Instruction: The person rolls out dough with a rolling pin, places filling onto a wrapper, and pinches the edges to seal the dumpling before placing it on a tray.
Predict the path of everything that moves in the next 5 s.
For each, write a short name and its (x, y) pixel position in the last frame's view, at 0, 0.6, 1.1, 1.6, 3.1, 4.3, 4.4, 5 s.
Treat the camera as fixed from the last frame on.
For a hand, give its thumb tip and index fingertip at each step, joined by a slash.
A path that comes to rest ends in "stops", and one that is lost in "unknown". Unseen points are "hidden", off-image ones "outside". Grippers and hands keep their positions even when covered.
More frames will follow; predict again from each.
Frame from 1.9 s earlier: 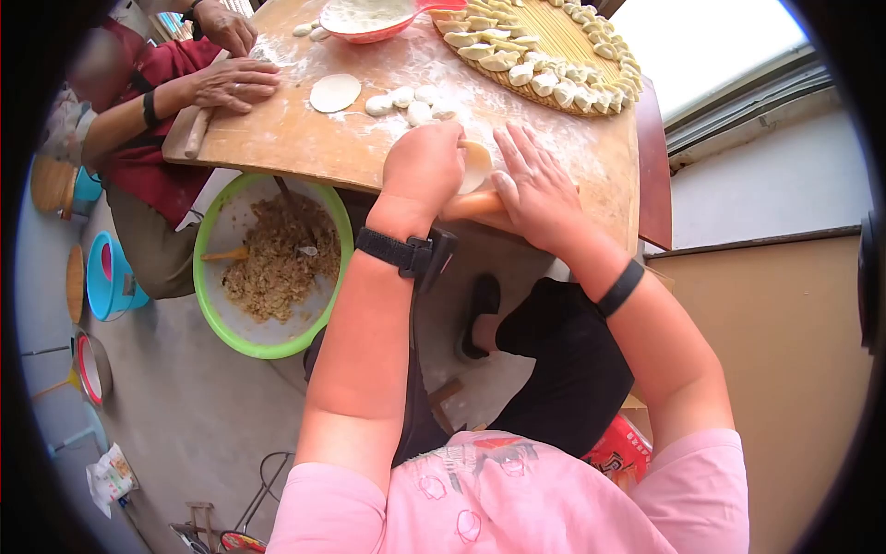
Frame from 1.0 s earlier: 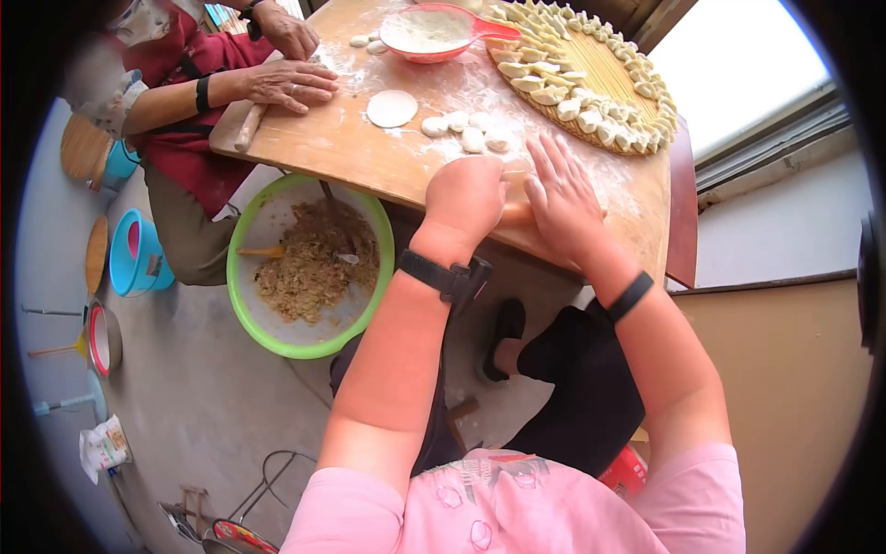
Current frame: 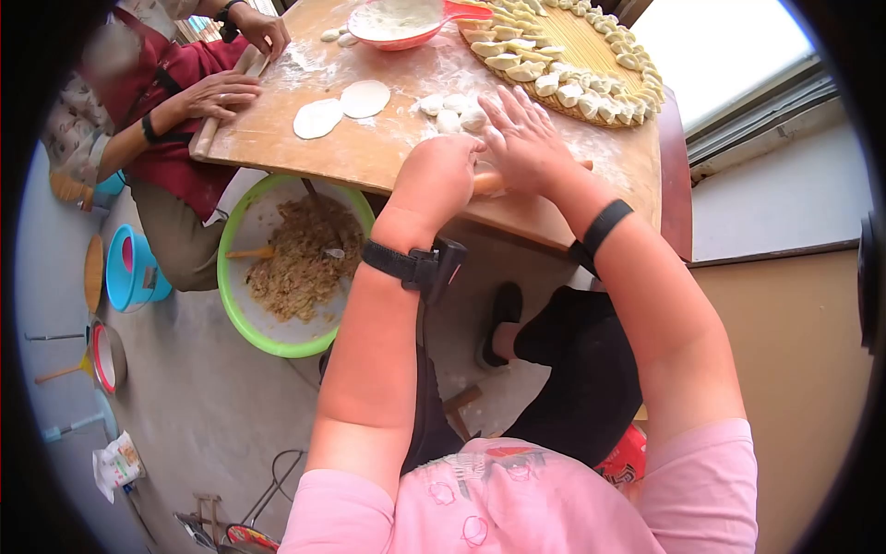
wooden rolling pin: (523, 176) (524, 171) (526, 168) (530, 169) (529, 174) (527, 180) (532, 197) (532, 193)
white dough piece: (445, 148) (482, 192) (492, 185) (499, 189) (498, 191) (488, 177) (487, 176) (335, 129)
white dough piece: (448, 122) (448, 122) (448, 122) (448, 122) (448, 122) (448, 122) (448, 122) (462, 137)
left hand: (470, 155)/(477, 152) (469, 160)/(469, 155) (479, 161)/(480, 157) (487, 161)/(485, 157) (485, 166)/(477, 164) (484, 163)/(478, 159) (478, 159)/(471, 155) (444, 145)/(450, 134)
right hand: (488, 131)/(485, 97) (479, 127)/(477, 90) (485, 120)/(484, 83) (491, 118)/(487, 83) (486, 124)/(481, 87) (491, 139)/(483, 104) (506, 170)/(498, 133) (507, 169)/(500, 130)

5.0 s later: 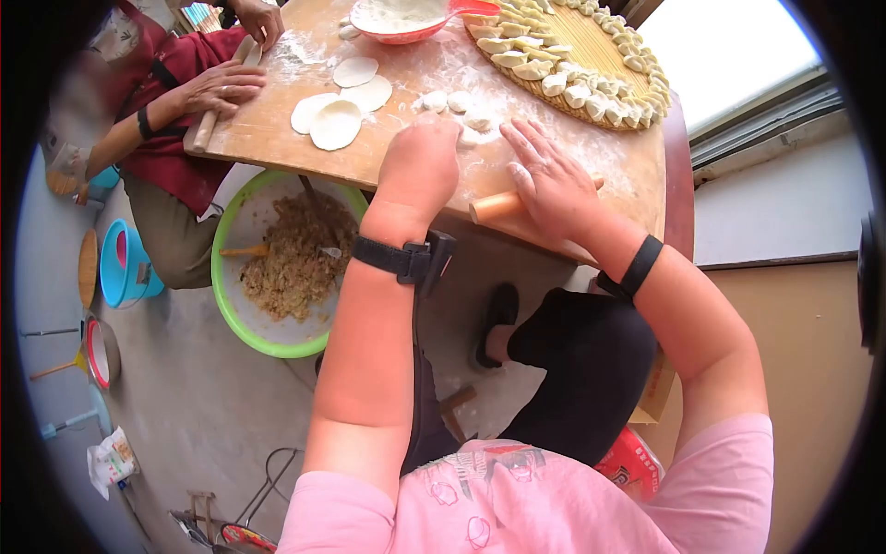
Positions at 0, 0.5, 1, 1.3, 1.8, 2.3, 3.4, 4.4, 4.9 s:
wooden rolling pin: (537, 197) (528, 189) (525, 185) (519, 172) (517, 174) (519, 182) (513, 178) (514, 190) (514, 191)
white dough piece: (467, 136) (482, 171) (483, 173) (477, 192) (475, 167) (479, 168) (473, 165) (472, 173) (471, 174)
left hand: (448, 144)/(454, 133) (475, 166)/(471, 162) (473, 159)/(472, 156) (461, 162)/(460, 161) (464, 162)/(457, 162) (466, 163)/(458, 160) (459, 160)/(456, 154) (461, 161)/(455, 155) (459, 159)/(451, 159)
right hand: (512, 171)/(506, 130) (489, 146)/(487, 106) (488, 146)/(481, 107) (475, 124)/(473, 86) (482, 124)/(476, 86) (487, 137)/(483, 99) (479, 132)/(472, 99) (488, 154)/(480, 113) (491, 156)/(483, 120)

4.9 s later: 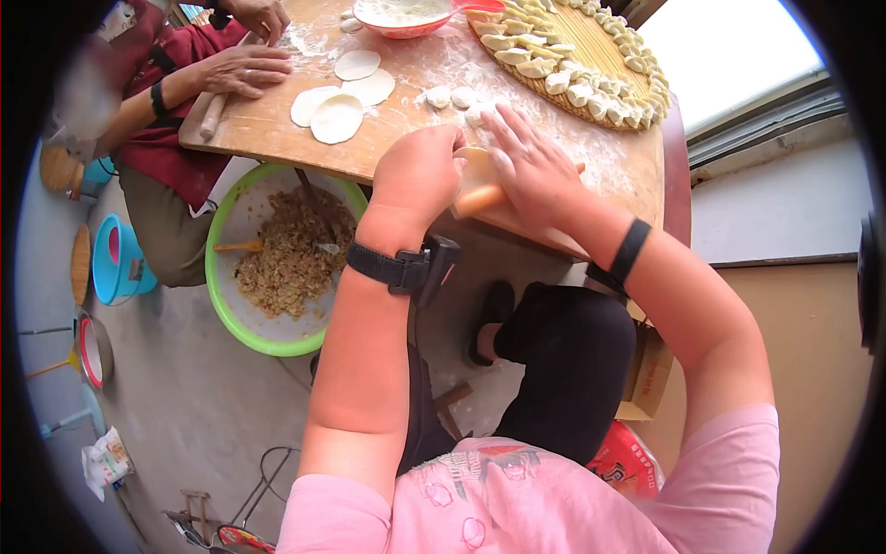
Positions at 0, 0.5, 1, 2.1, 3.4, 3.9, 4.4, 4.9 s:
wooden rolling pin: (518, 188) (517, 193) (521, 197) (556, 192) (552, 186) (546, 180) (555, 168) (559, 178)
white dough piece: (475, 170) (469, 174) (425, 129) (389, 109) stops
white dough piece: (438, 97) (438, 97) (438, 97) (438, 105) (506, 176) (511, 168) (521, 187) (523, 160)
left hand: (464, 155)/(455, 155) (457, 156)/(451, 152) (409, 117)/(401, 111) (455, 137)/(453, 132) (496, 159)/(493, 154) (503, 162)/(497, 158) (506, 160)/(501, 159) (514, 159)/(508, 160)
right hand: (495, 152)/(488, 116) (497, 170)/(488, 138) (506, 175)/(501, 132) (546, 198)/(540, 183) (524, 161)/(513, 121) (515, 141)/(506, 103) (517, 126)/(508, 85) (531, 136)/(524, 92)

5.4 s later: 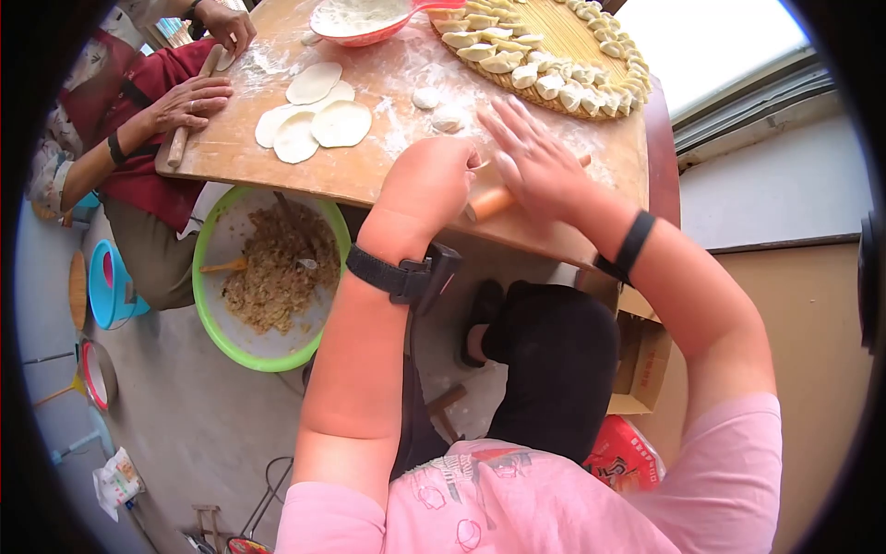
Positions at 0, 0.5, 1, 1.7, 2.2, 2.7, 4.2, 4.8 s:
wooden rolling pin: (527, 187) (526, 193) (525, 197) (511, 156) (506, 164) (531, 203) (517, 200) (515, 205)
white dough piece: (482, 175) (479, 175) (478, 177) (471, 177) (468, 185) (343, 119) stops
left hand: (468, 171)/(465, 167) (464, 165)/(461, 160) (462, 165)/(456, 159) (454, 164)/(451, 161) (454, 169)/(447, 168) (430, 124)/(433, 98) (456, 164)/(451, 160) (442, 155)/(434, 158)
right hand: (499, 157)/(487, 112) (499, 171)/(485, 126) (508, 180)/(488, 133) (462, 119)/(451, 79) (462, 124)/(452, 85) (513, 187)/(500, 145) (489, 182)/(479, 137) (488, 199)/(482, 147)

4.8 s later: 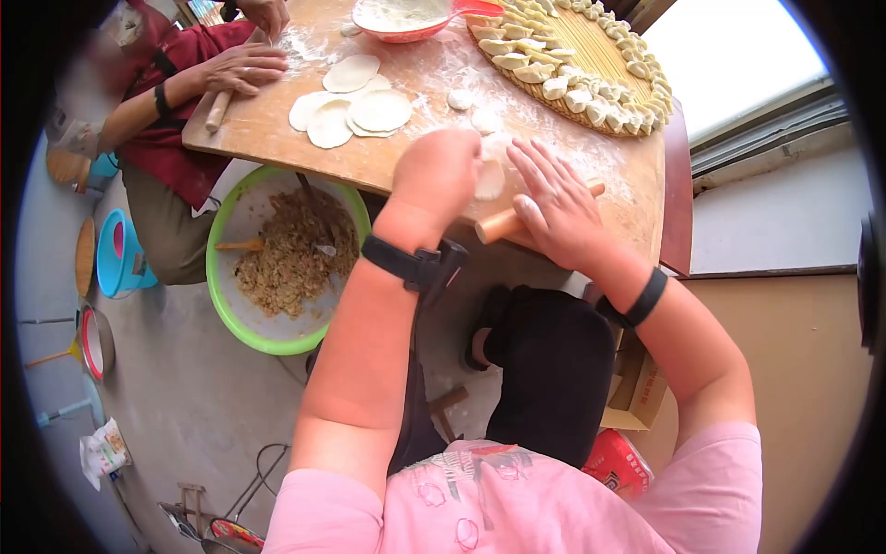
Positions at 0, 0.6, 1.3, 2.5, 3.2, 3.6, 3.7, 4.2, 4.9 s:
wooden rolling pin: (540, 209) (551, 167) (539, 206) (530, 198) (526, 169) (526, 202) (520, 174) (547, 205) (539, 198)
white dough piece: (487, 179) (522, 179) (497, 182) (484, 178) (492, 187) (485, 174) (483, 184) (399, 114) (399, 114)
white dough piece: (486, 120) (486, 120) (486, 120) (486, 120) (486, 120) (486, 120) (486, 120) (489, 146) (493, 183)
left hand: (474, 155)/(466, 157) (518, 156)/(507, 162) (489, 160)/(486, 152) (470, 161)/(467, 150) (477, 162)/(468, 160) (470, 157)/(463, 156) (470, 159)/(461, 159) (479, 134)/(487, 116) (482, 167)/(481, 161)
right hand: (515, 201)/(513, 150) (521, 129)/(514, 89) (528, 184)/(515, 139) (511, 172)/(503, 129) (489, 125)/(484, 87) (510, 179)/(498, 134) (489, 126)/(486, 91) (537, 183)/(531, 139) (511, 169)/(509, 129)

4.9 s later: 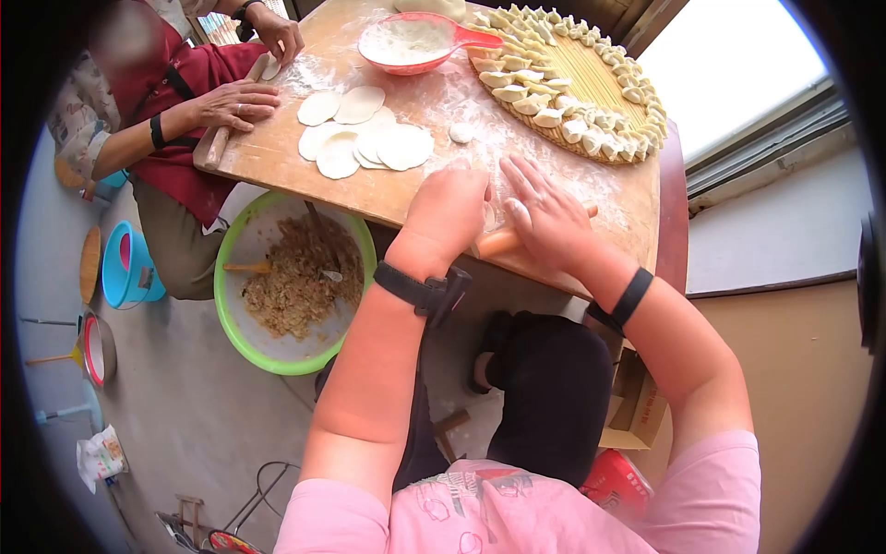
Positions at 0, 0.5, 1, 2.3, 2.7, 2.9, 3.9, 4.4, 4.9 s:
wooden rolling pin: (536, 229) (524, 217) (523, 213) (531, 217) (534, 240) (521, 198) (518, 202) (526, 238) (520, 216)
white dough piece: (491, 215) (483, 212) (483, 229) (496, 206) (497, 208) (490, 213) (482, 219) (394, 110) (401, 113)
white dough piece: (461, 133) (461, 133) (461, 133) (461, 133) (461, 133) (461, 133) (461, 133) (461, 133) (476, 204)
left hand: (482, 199)/(480, 194) (472, 194)/(470, 193) (476, 192)/(472, 190) (486, 199)/(483, 197) (486, 191)/(484, 187) (474, 193)/(472, 189) (471, 199)/(468, 194) (449, 140)/(452, 105) (469, 192)/(475, 191)
right hand: (509, 201)/(507, 162) (491, 179)/(491, 142) (487, 187)/(474, 149) (510, 179)/(507, 142) (522, 215)/(518, 172) (495, 164)/(492, 132) (495, 158)/(493, 125) (514, 223)/(508, 182) (498, 178)/(491, 144)

